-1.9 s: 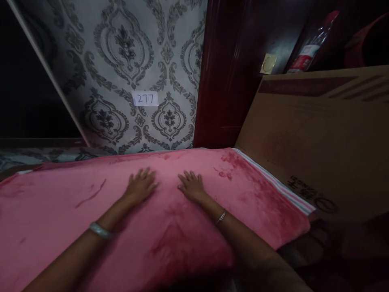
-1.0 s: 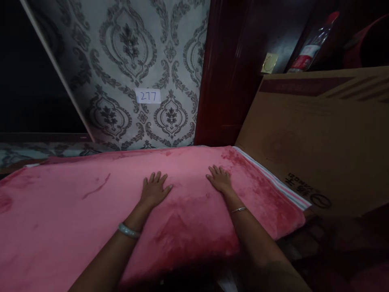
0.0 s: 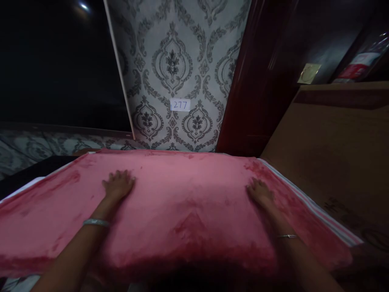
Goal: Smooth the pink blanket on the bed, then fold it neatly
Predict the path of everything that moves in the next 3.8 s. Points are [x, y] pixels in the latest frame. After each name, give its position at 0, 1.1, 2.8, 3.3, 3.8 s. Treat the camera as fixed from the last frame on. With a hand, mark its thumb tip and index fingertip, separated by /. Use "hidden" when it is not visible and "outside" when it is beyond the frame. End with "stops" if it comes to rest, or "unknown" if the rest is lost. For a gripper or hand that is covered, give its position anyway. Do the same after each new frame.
left hand: [135, 177]/[129, 171] [161, 161]/[158, 156] unknown
right hand: [247, 185]/[249, 178] [200, 185]/[201, 176] [263, 206]/[264, 196] [198, 221]/[196, 203] [207, 228]/[206, 210]

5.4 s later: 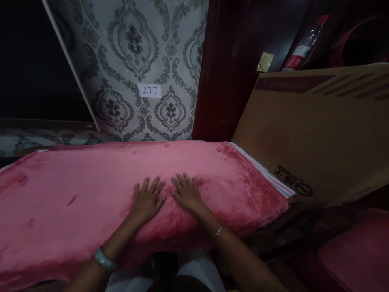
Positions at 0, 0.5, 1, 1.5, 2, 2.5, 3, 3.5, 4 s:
right hand: [171, 192]/[172, 178] [216, 185]/[217, 175] [201, 185]/[202, 173] [227, 174]/[227, 167] [213, 170]/[212, 161] [233, 170]/[234, 164] [248, 168]/[244, 164] [237, 167]/[233, 162] unknown

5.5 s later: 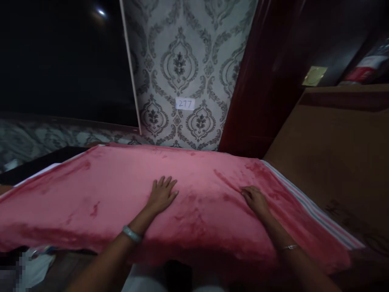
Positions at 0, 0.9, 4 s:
pink fleece blanket: [179, 199] [175, 202] [184, 109]
left hand: [176, 191]/[176, 181] [126, 175]/[128, 179] unknown
right hand: [241, 192]/[239, 190] [242, 193]/[241, 193] [324, 110]/[327, 105]

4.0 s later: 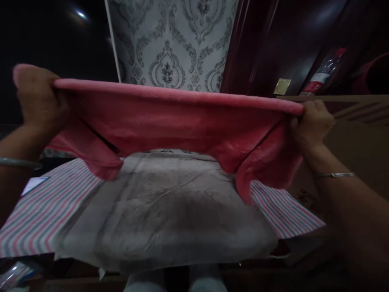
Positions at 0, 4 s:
pink fleece blanket: [176, 120] [162, 202]
right hand: [289, 118]/[291, 114] [222, 197]/[220, 195]

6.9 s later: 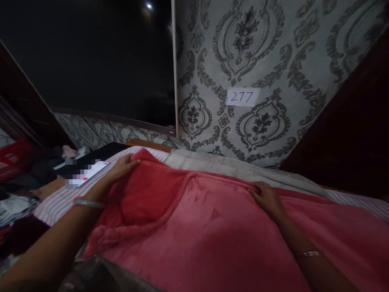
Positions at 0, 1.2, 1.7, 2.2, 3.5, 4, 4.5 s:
pink fleece blanket: [213, 231] [211, 225] [212, 228] [220, 235] [211, 236] [209, 218] [209, 219]
left hand: [141, 161]/[139, 162] [129, 153]/[126, 154] [122, 161]/[119, 165] unknown

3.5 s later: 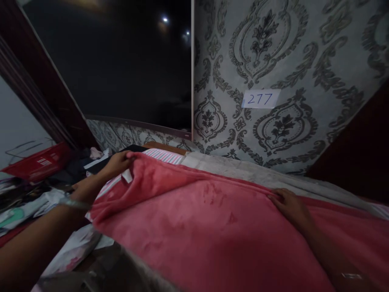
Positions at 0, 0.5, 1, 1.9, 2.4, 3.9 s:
pink fleece blanket: [228, 239] [226, 222] [225, 222] [227, 227] [223, 230] [227, 232]
left hand: [133, 160]/[133, 161] [152, 159]/[146, 162] [136, 164]/[137, 164] [188, 170]/[189, 170] [190, 166]/[188, 168] [252, 195]/[246, 187]
right hand: [268, 195]/[268, 194] [268, 195]/[270, 195] [269, 196]/[270, 195] [269, 193]/[268, 192] [270, 189]/[270, 191] outside

